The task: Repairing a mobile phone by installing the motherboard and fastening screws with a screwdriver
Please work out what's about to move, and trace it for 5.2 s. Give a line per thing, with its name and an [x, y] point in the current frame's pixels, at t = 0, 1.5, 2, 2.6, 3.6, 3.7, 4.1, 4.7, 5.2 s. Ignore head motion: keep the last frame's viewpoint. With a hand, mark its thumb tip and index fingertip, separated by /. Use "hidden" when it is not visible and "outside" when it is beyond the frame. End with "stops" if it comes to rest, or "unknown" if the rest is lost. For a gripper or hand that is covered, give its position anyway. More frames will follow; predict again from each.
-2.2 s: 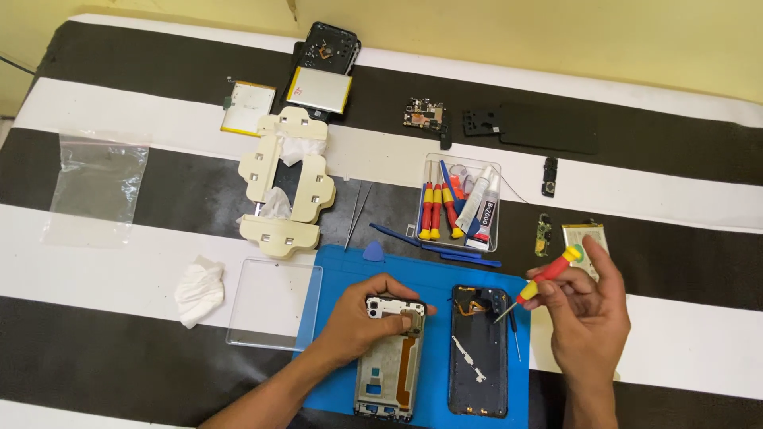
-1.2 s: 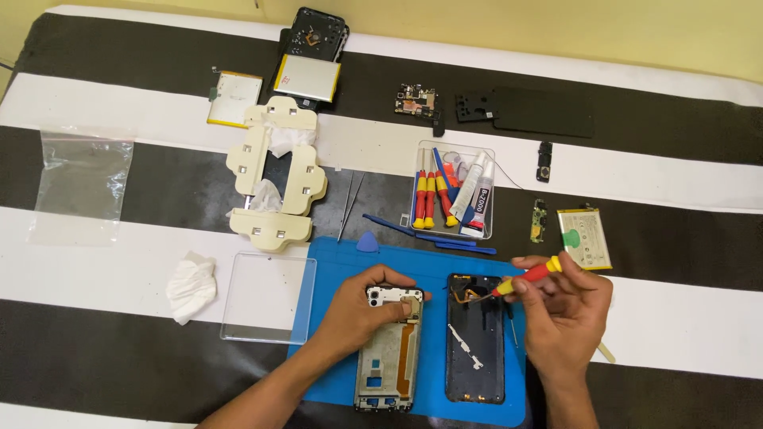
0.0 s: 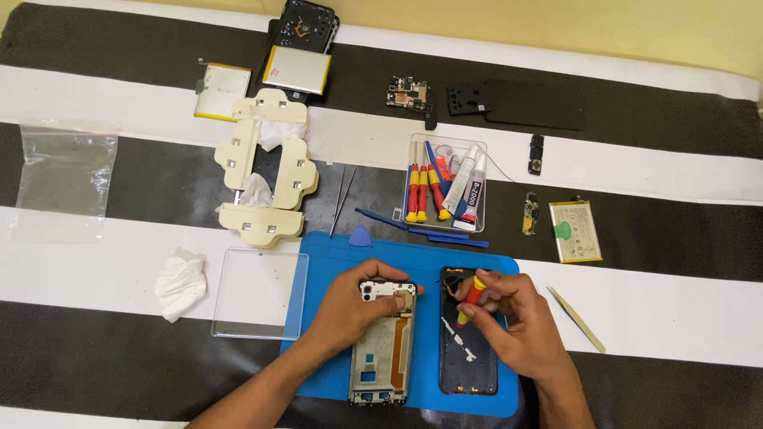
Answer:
red and yellow precision screwdriver: [471, 300] [490, 283] [484, 279] [477, 280] [481, 277] [480, 278] [481, 278] [490, 277] [493, 278]
open phone chassis with orange flex cable: [383, 342] [387, 360] [387, 360] [387, 358] [388, 360] [387, 360] [388, 358] [379, 356] [377, 357]
left hand: [406, 300]/[404, 282] [417, 323]/[422, 303] [418, 324]/[421, 303] [416, 321]/[419, 301] [416, 325]/[420, 303] [416, 324]/[420, 302] [414, 317]/[420, 300] [394, 310]/[409, 289] [418, 313]/[420, 300]
right hand: [467, 311]/[478, 282] [499, 280]/[529, 254] [493, 273]/[522, 251] [485, 275]/[509, 251] [491, 271]/[515, 247] [491, 271]/[515, 247] [493, 272]/[516, 247] [502, 273]/[527, 248] [505, 277]/[542, 259]

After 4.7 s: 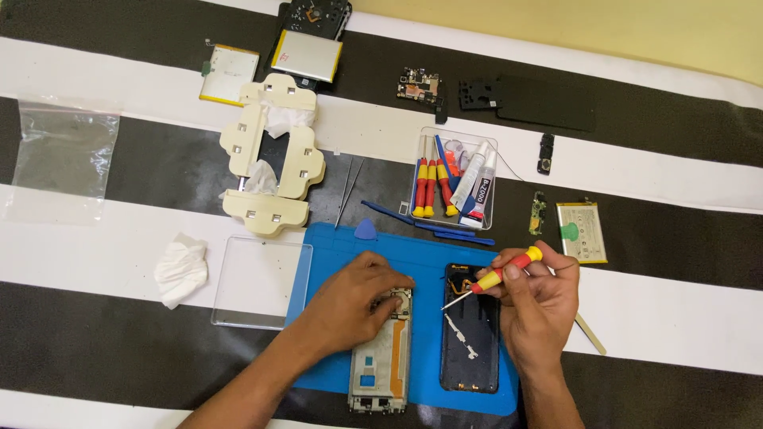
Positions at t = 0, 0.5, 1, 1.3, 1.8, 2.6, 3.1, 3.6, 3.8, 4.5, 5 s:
red and yellow precision screwdriver: [498, 275] [501, 277] [507, 278] [499, 282] [501, 283] [499, 290] [500, 294] [502, 295] [501, 294] [494, 314] [495, 293]
left hand: [399, 305]/[415, 284] [425, 309]/[426, 296] [422, 303]/[425, 295] [427, 306]/[431, 300] [424, 302]/[426, 306] [425, 304]/[428, 310] [425, 305]/[427, 308] [425, 305]/[430, 308] [425, 304]/[431, 310] [424, 304]/[425, 308] [424, 299]/[427, 299]
right hand: [511, 272]/[537, 248] [513, 276]/[552, 260] [521, 278]/[560, 262] [515, 280]/[553, 261] [515, 281]/[553, 265] [511, 290]/[555, 274] [511, 295]/[558, 284] [515, 295]/[564, 285] [514, 295]/[563, 285] [494, 319]/[558, 320] [501, 303]/[555, 291]

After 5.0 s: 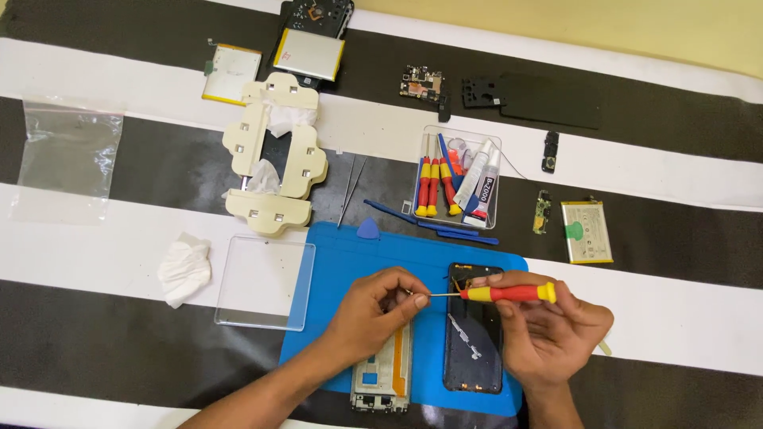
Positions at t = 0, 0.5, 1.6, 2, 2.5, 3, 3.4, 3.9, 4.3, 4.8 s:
red and yellow precision screwdriver: [496, 293] [502, 289] [499, 289] [499, 290] [500, 296] [500, 299] [490, 307] [504, 295] [499, 289] [438, 288]
left hand: [425, 300]/[428, 299] [412, 286]/[417, 282] [421, 300]/[423, 295] [423, 302]/[424, 302] [423, 302]/[424, 302] [423, 303]/[424, 304] [421, 302]/[422, 302] [420, 296]/[424, 286] [365, 251]/[369, 259] [360, 247]/[372, 254]
right hand: [503, 304]/[556, 291] [515, 298]/[566, 285] [510, 292]/[559, 280] [512, 296]/[559, 283] [511, 301]/[560, 292] [509, 304]/[561, 294] [496, 313]/[556, 319] [509, 301]/[548, 292] [507, 294]/[559, 289] [447, 299]/[476, 266]

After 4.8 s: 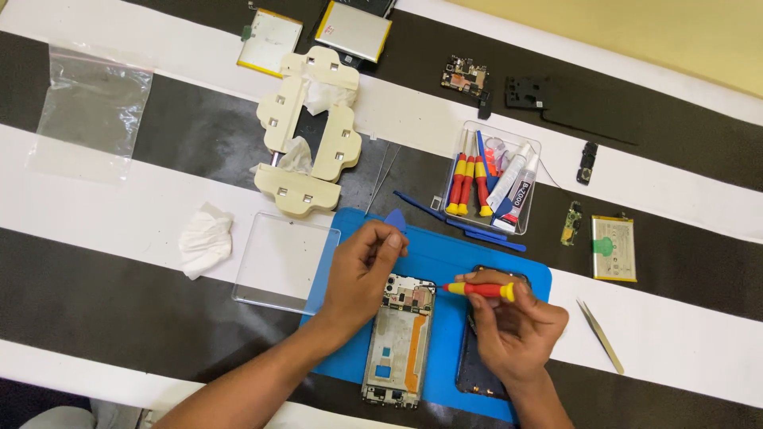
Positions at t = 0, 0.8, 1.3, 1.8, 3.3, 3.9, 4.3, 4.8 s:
red and yellow precision screwdriver: [472, 290] [468, 290] [466, 290] [464, 292] [441, 278] [439, 284] stops
right hand: [478, 301]/[518, 272] [469, 299]/[496, 276] [467, 300]/[494, 275] [465, 299]/[476, 279] [432, 288]/[435, 286] [448, 286]/[448, 284] [447, 285]/[443, 282] [449, 280]/[442, 276]

